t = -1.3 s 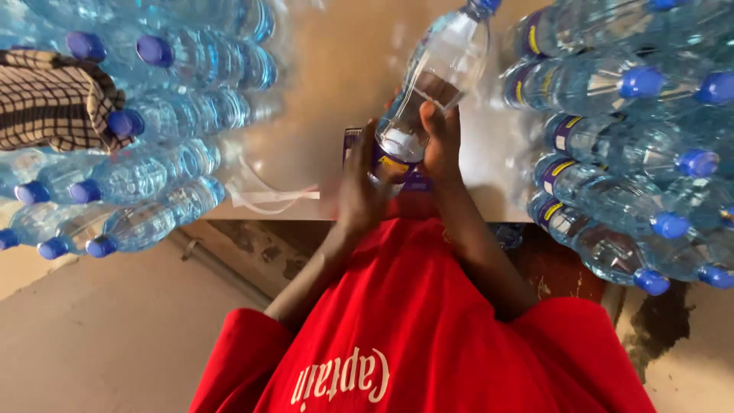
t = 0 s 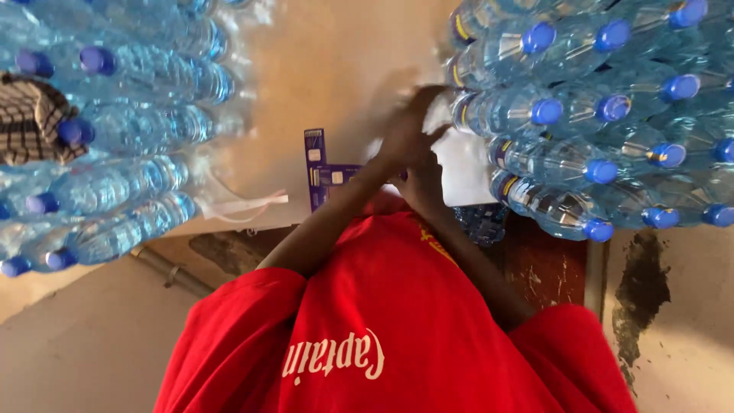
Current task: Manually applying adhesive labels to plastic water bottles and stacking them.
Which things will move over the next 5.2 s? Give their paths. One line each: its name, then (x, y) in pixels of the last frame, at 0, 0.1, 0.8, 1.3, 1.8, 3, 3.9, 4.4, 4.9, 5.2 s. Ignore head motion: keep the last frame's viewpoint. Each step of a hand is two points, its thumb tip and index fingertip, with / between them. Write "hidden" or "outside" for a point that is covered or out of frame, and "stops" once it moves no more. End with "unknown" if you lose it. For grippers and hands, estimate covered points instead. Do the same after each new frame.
purple adhesive label: (344, 177) (363, 177) (265, 228) (100, 404) outside outside (120, 177) (201, 111) (150, 165) (94, 240)
clear water bottle with blue cap: hidden hidden hidden outside outside outside outside outside (338, 3) (262, 68)
left hand: (450, 124)/(445, 82) (372, 105)/(363, 79) (292, 153)/(307, 144) (283, 209)/(286, 201) (258, 222)/(259, 220) (211, 266)/(196, 254) (340, 152)/(345, 150) (262, 156)/(274, 158) (300, 147)/(296, 142) (295, 145)/(290, 150)
right hand: (390, 170)/(401, 165) (388, 174)/(397, 165) (376, 190)/(363, 172) (313, 197)/(314, 186) (248, 230)/(249, 200) (226, 253)/(225, 237) (383, 216)/(369, 206) outside outside (277, 57)/outside

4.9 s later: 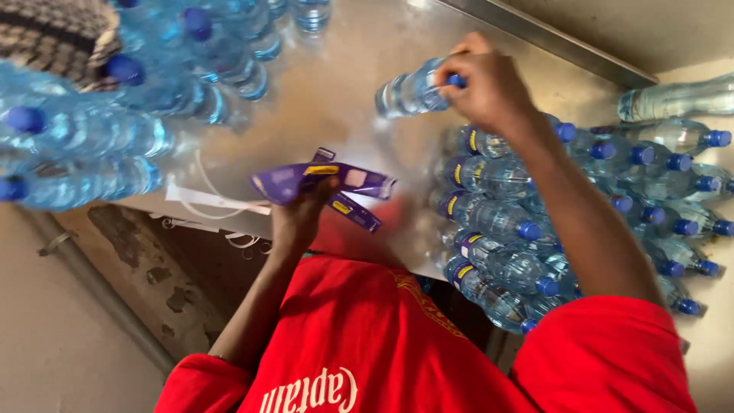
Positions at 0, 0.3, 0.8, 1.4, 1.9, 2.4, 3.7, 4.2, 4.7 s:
purple adhesive label: (323, 177) (326, 179) (431, 221) (378, 151) (365, 168) (361, 169) (337, 168) (347, 196) (387, 240)
clear water bottle with blue cap: (417, 92) (364, 116) (391, 100) (387, 123) (389, 125) (389, 125) (361, 134) (393, 135) (415, 229)
left hand: (334, 181)/(329, 174) (337, 179)/(325, 180) (395, 130)/(376, 72) (388, 178)/(366, 140) (359, 153)/(348, 156) (354, 151)/(343, 151) (333, 153)/(333, 157) (373, 209)/(342, 149) (369, 262)/(368, 224)
right hand: (447, 91)/(440, 86) (385, 117)/(402, 66) (471, 245)/(482, 238) (418, 166)/(422, 167) (400, 176)/(404, 174) (397, 175)/(405, 174) (346, 126)/(354, 132) (359, 162)/(383, 140) (382, 265)/(413, 230)

